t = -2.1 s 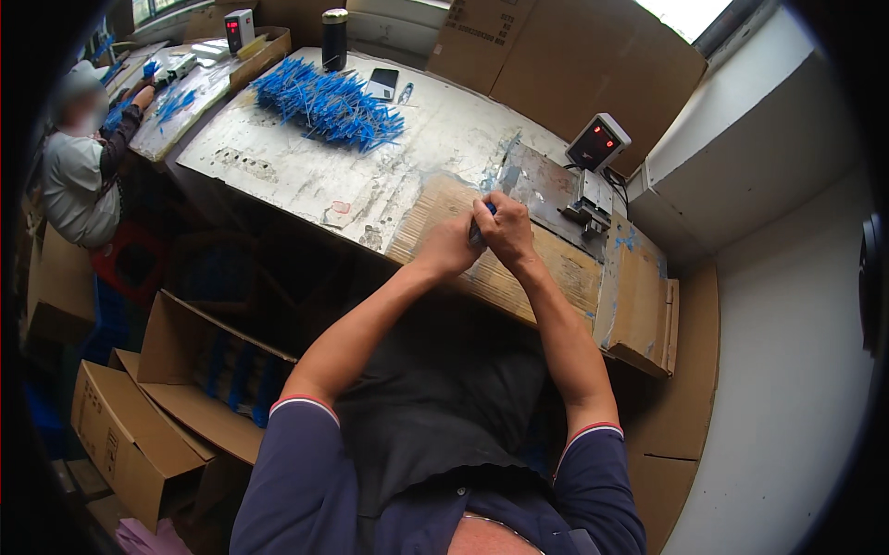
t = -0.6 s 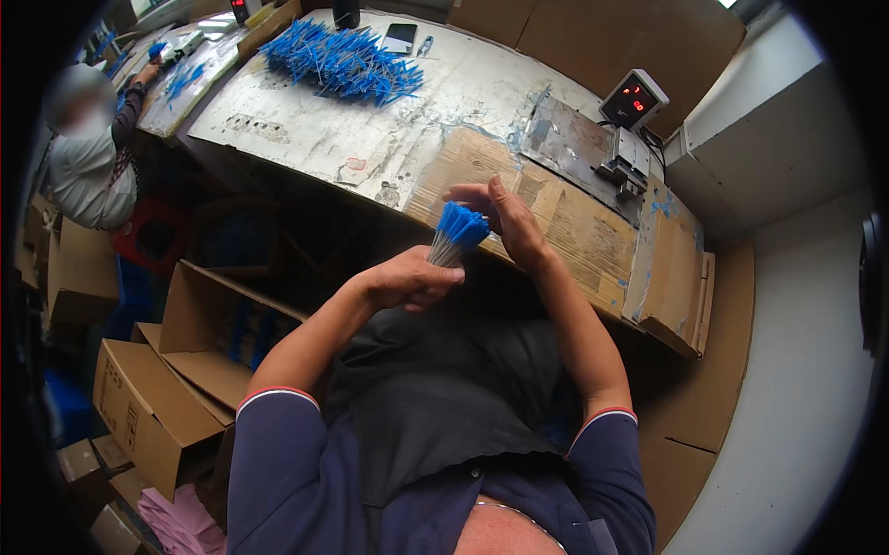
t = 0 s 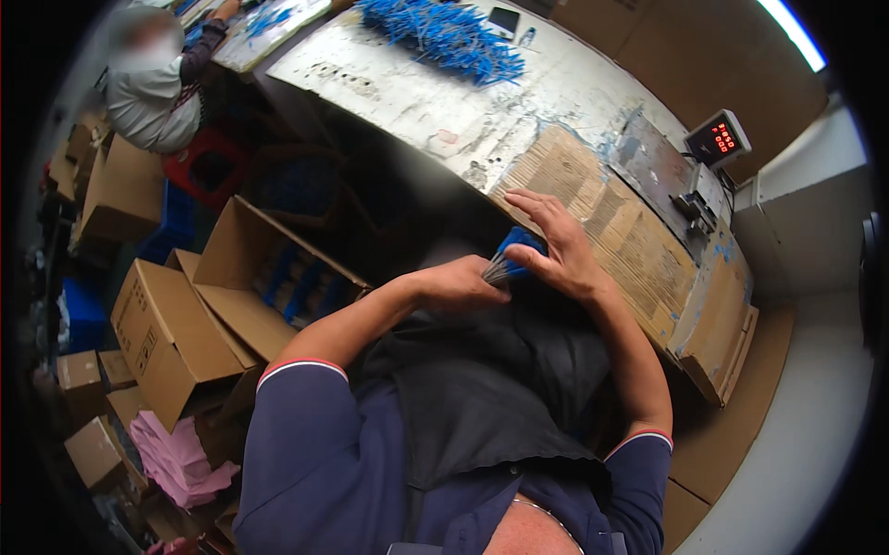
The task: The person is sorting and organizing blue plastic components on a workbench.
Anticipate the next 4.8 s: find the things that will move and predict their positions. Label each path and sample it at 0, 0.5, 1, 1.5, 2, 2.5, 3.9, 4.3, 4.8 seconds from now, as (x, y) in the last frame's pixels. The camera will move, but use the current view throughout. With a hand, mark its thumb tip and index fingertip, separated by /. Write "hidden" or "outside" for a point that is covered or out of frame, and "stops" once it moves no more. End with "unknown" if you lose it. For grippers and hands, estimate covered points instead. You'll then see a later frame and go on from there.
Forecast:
aligned bundle of blue-tipped metal pins: (508, 259) (454, 299) (445, 248) (395, 252) (408, 242) (409, 241) (315, 287) (328, 287) (336, 283)
left hand: (508, 296)/(499, 298) (460, 325)/(450, 325) (421, 280)/(401, 252) (402, 242)/(420, 248) (414, 230)/(436, 232) (421, 230)/(430, 235) (327, 284)/(328, 289) (345, 283)/(342, 284) (344, 268)/(342, 277)
right hand: (513, 241)/(509, 202) (471, 292)/(470, 288) (450, 270)/(458, 267) (412, 273)/(401, 217) (432, 260)/(411, 204) (433, 276)/(417, 210) (428, 153)/(417, 101) (444, 165)/(422, 121) (452, 158)/(425, 119)

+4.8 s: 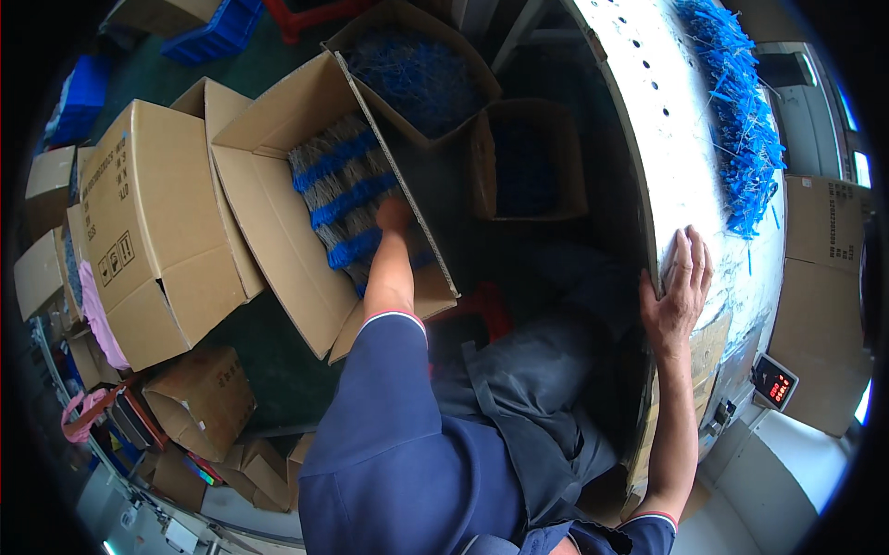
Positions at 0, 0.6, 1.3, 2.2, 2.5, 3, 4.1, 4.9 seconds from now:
left hand: (415, 199)/(404, 202) (387, 211)/(376, 205) (416, 230)/(419, 212) (410, 242)/(415, 234) (407, 250)/(410, 245) (352, 273)/(351, 264) (361, 279)/(362, 274) (364, 271)/(364, 268)

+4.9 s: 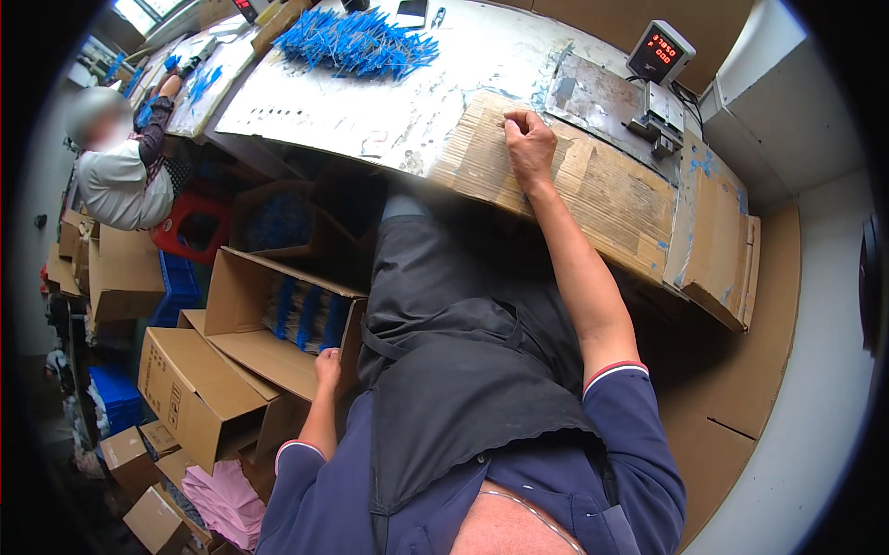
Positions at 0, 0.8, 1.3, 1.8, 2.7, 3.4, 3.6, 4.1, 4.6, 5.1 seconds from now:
left hand: (335, 349)/(337, 349) (337, 351)/(340, 347) (335, 349)/(338, 346) (332, 347)/(334, 344) (316, 257)/(316, 251) (330, 176)/(330, 169) (375, 122)/(373, 109) (403, 62)/(406, 54) (470, 89)/(467, 87) (354, 53)/(358, 40)
right hand: (508, 120)/(505, 116) (496, 128)/(495, 125) (492, 125)/(489, 122) (492, 126)/(489, 124) (509, 128)/(506, 124) (495, 102)/(492, 100) (490, 86)/(487, 82) (482, 85)/(479, 82) (477, 77)/(473, 78) (493, 72)/(489, 75)

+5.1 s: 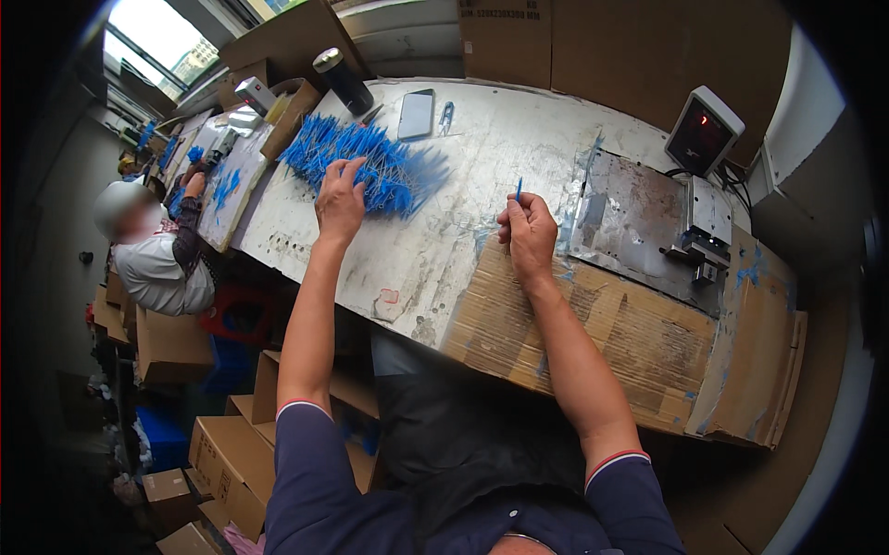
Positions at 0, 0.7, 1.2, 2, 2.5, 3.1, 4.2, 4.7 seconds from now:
large loose bunch of blue-tipped pins: hidden hidden hidden (413, 181) (410, 177) (450, 195) (449, 193) (470, 196)
small bunch of blue-tipped pins: (518, 194) (491, 198) (506, 186) (504, 185) (497, 182) (515, 180) (490, 188) (505, 192)
left hand: (358, 181)/(359, 164) (380, 188)/(392, 181) (435, 189)/(405, 161) (416, 189)/(398, 175) (415, 191)/(396, 169) (461, 223)/(424, 170) (465, 205)/(439, 158) (492, 215)/(480, 167)
right hand: (511, 199)/(506, 200) (488, 204)/(491, 199) (503, 194)/(498, 195) (502, 193)/(496, 197) (497, 191)/(492, 195) (508, 188)/(505, 189) (487, 193)/(480, 192) (488, 196)/(490, 192)

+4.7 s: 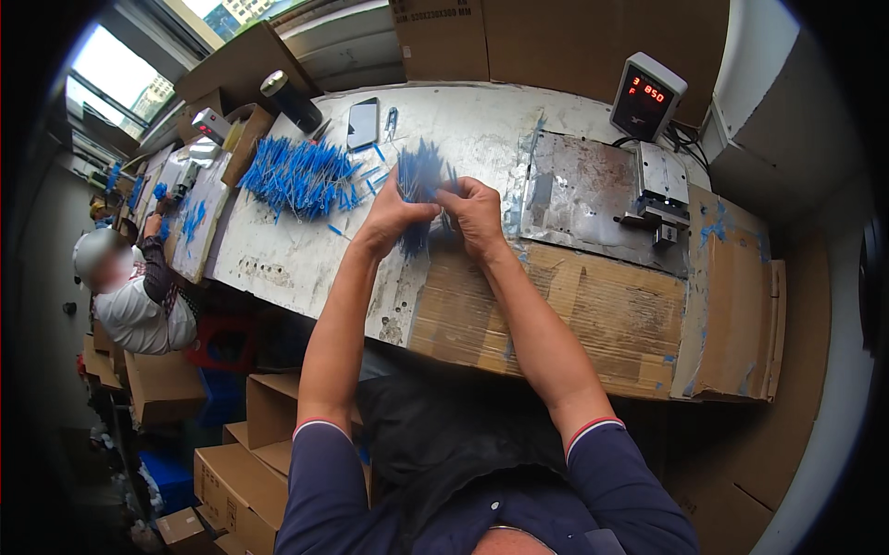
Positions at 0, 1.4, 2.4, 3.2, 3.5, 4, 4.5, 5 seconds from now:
large loose bunch of blue-tipped pins: (418, 194) (411, 170) (421, 171) (420, 172) (420, 173) (420, 171) (426, 173) (430, 175)
small bunch of blue-tipped pins: (453, 186) (475, 195) stops
left hand: (441, 210)/(426, 166) (435, 172)/(420, 155) (445, 174)/(434, 163) (444, 177)/(434, 163) (444, 176)/(435, 164) (445, 177)/(435, 165) (450, 180)/(440, 163) (451, 186)/(443, 160)
right hand: (437, 192)/(438, 188) (462, 189)/(458, 187) (457, 188)/(457, 190) (455, 197)/(459, 196) (454, 189)/(457, 194) (457, 194)/(461, 189) (452, 194)/(457, 194) (450, 200)/(457, 200)

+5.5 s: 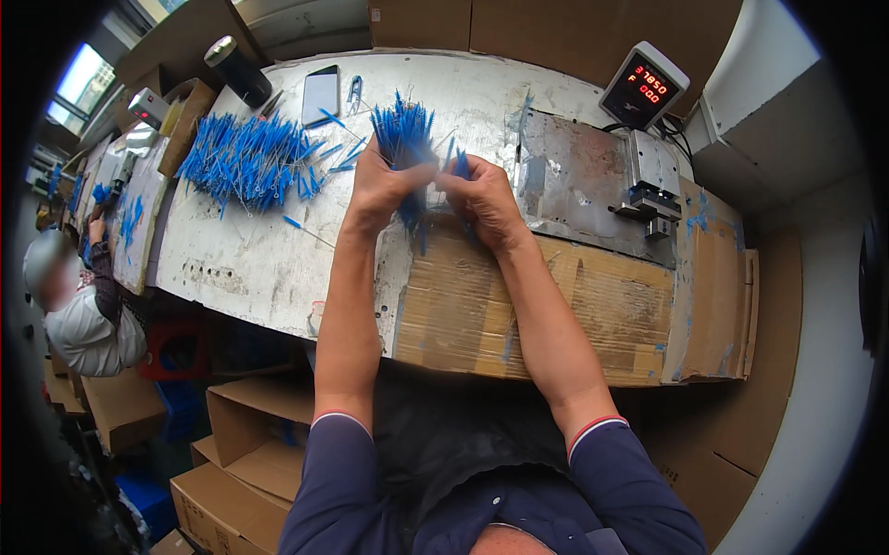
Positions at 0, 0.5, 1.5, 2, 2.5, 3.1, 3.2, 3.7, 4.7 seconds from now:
large loose bunch of blue-tipped pins: (407, 155) (403, 155) (386, 167) (375, 164) (378, 171) (379, 173) (373, 175) (407, 181) (380, 172)
small bunch of blue-tipped pins: (460, 178) (471, 164) (445, 165) (527, 137) (485, 154) (489, 153) (484, 150) (479, 153) (506, 142)
left hand: (434, 168)/(422, 142) (430, 162)/(419, 146) (391, 144)/(384, 142) (387, 149)/(386, 127) (389, 174)/(397, 122) (383, 188)/(399, 125) (382, 185)/(396, 125) (419, 202)/(441, 145) (385, 178)/(402, 123)
right hand: (438, 174)/(447, 178) (461, 154)/(460, 161) (417, 193)/(422, 152) (509, 130)/(495, 138) (468, 155)/(464, 165) (467, 158)/(465, 167) (466, 154)/(457, 160) (454, 163)/(455, 167) (491, 140)/(487, 141)

